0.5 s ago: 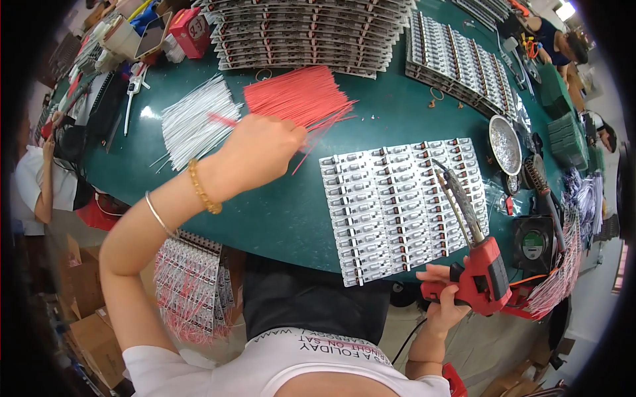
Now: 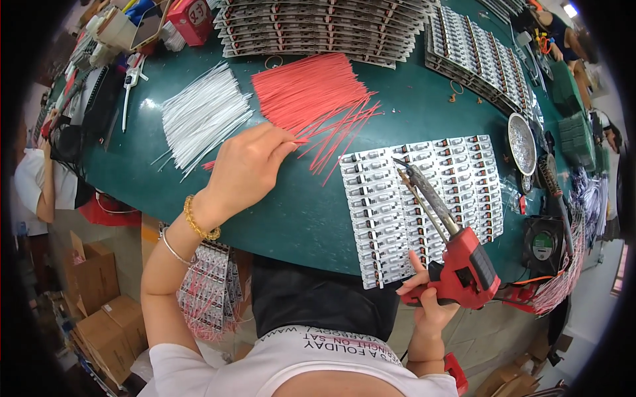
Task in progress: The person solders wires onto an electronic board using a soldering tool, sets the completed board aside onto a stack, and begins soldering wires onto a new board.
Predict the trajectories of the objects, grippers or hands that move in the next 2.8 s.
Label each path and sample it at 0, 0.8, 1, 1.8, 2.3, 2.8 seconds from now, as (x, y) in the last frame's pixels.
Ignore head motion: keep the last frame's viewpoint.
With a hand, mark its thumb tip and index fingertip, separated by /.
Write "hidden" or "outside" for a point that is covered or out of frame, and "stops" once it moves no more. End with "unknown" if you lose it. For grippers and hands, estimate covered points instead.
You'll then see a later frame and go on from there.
red soldering gun: (460, 248) (489, 261) (471, 276) (434, 260) (434, 261) (441, 267)
small bunch of red wires: (256, 153) (280, 164) (300, 182) (303, 186) hidden hidden
white circuit board panel: (425, 205) (439, 205) stops
left hand: (294, 146)/(290, 144) (315, 159)/(310, 155) (333, 178)/(326, 177) (340, 184)/(330, 184) unknown
right hand: (429, 285)/(440, 252) (457, 292)/(455, 274) (446, 320)/(458, 275) (418, 309)/(410, 293) (412, 310)/(404, 301) (413, 315)/(411, 294)

